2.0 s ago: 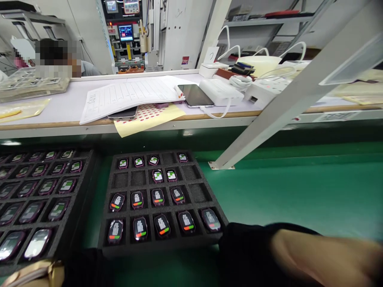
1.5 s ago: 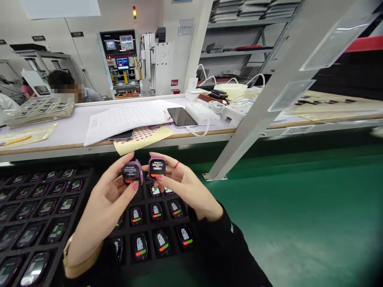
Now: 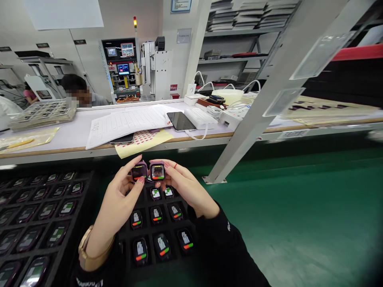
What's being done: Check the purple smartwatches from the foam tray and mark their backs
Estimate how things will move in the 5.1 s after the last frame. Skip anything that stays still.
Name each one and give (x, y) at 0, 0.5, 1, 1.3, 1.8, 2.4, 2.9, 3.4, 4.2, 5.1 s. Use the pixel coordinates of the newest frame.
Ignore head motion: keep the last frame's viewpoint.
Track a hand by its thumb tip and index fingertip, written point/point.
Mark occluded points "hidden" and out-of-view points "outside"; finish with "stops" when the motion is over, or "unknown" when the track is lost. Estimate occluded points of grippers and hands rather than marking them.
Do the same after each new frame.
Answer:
purple smartwatch: (139, 171) (139, 171) (138, 172) (139, 172) (141, 174) (137, 173) (139, 199) (148, 203) hidden hidden
purple smartwatch: (157, 171) (156, 170) (155, 170) (158, 171) (157, 170) (155, 169) (162, 199) (165, 201) stops
left hand: (145, 176)/(140, 156) (147, 178)/(140, 157) (146, 177)/(140, 158) (142, 172)/(140, 159) (147, 178)/(143, 159) (147, 178)/(141, 161) (142, 207)/(141, 188) (147, 211)/(148, 193) (159, 194)/(156, 185) (160, 194)/(158, 187)
right hand: (161, 163)/(149, 164) (154, 174)/(148, 160) (154, 179)/(148, 162) (156, 169)/(151, 163) (156, 171)/(151, 160) (152, 180)/(152, 156) (161, 206)/(156, 189) (173, 184)/(169, 186) (172, 183)/(170, 189) (172, 178)/(168, 180)

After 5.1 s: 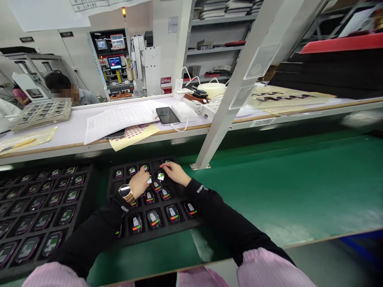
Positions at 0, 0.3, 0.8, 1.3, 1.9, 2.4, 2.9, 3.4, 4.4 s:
purple smartwatch: (149, 179) (149, 172) (148, 175) (147, 175) (146, 174) (146, 170) (138, 161) (129, 163) (121, 159)
purple smartwatch: (160, 176) (160, 176) (160, 176) (160, 176) (160, 176) (160, 176) (160, 176) (158, 175) (143, 156)
left hand: (153, 181)/(151, 176) (153, 176)/(150, 172) (147, 173)/(150, 171) (148, 180)/(150, 171) (146, 176)/(148, 172) (149, 177)/(146, 162) (146, 168)/(139, 151) (139, 170)/(134, 154) (126, 162)/(126, 151)
right hand: (163, 167)/(159, 169) (157, 168)/(155, 167) (151, 175)/(151, 174) (148, 175)/(153, 172) (150, 172)/(152, 174) (154, 164)/(154, 168) (161, 171)/(161, 176) (154, 167)/(161, 174) (140, 155)/(138, 152)

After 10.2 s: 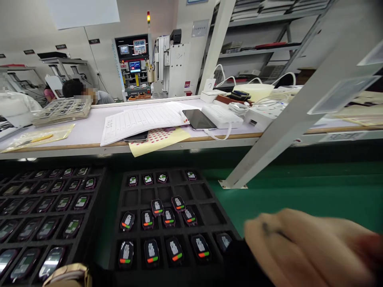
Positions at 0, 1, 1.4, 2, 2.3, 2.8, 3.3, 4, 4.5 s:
purple smartwatch: hidden (183, 173) (179, 170) (171, 171) stops

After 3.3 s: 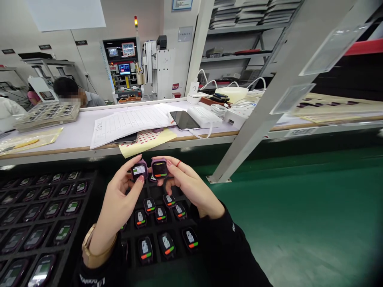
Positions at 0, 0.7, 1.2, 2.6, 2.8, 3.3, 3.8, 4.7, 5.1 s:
purple smartwatch: (139, 171) (137, 171) (137, 171) (113, 168) (104, 150) (93, 128) (82, 159) (95, 168) (119, 178)
purple smartwatch: (159, 168) (154, 171) (155, 171) (151, 177) (157, 176) (171, 178) (153, 192) (158, 191) (183, 203)
left hand: (144, 175)/(140, 156) (141, 174)/(138, 156) (142, 175)/(139, 157) (123, 171)/(115, 150) (114, 156)/(106, 133) (105, 134)/(93, 105) (94, 164)/(79, 135) (107, 179)/(92, 147) (128, 187)/(122, 159)
right hand: (162, 161)/(151, 160) (160, 163)/(150, 162) (160, 164)/(150, 162) (161, 164)/(151, 163) (167, 162)/(156, 160) (177, 161)/(164, 159) (163, 169)/(151, 168) (167, 175)/(157, 172) (180, 204)/(177, 190)

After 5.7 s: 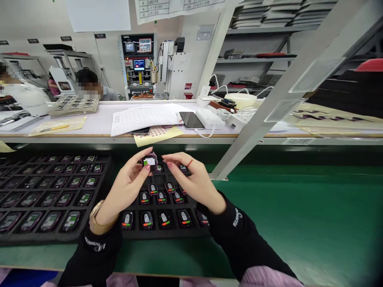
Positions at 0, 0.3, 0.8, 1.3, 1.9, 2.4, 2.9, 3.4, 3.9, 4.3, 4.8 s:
purple smartwatch: (150, 162) (149, 164) (151, 166) (133, 142) (134, 133) (138, 124) (135, 118) (122, 103) (115, 99) (117, 108) (124, 130)
clear protective screen film: hidden hidden (152, 168) (203, 195) (202, 177) (216, 173) (215, 172) (211, 173) (205, 174) (203, 174) (200, 175)
left hand: (152, 166)/(152, 149) (152, 169)/(151, 148) (155, 176)/(150, 149) (138, 153)/(132, 125) (141, 143)/(135, 115) (147, 135)/(138, 106) (146, 130)/(135, 99) (136, 118)/(120, 78) (131, 114)/(114, 74) (131, 119)/(118, 87) (130, 139)/(123, 116)
right hand: (171, 164)/(164, 158) (160, 159)/(150, 156) (160, 164)/(151, 167) (208, 178)/(209, 190) (206, 173)/(219, 162) (220, 167)/(230, 159) (221, 166)/(233, 168) (218, 166)/(229, 171) (215, 167)/(220, 172) (212, 165)/(216, 170) (208, 167)/(213, 171)

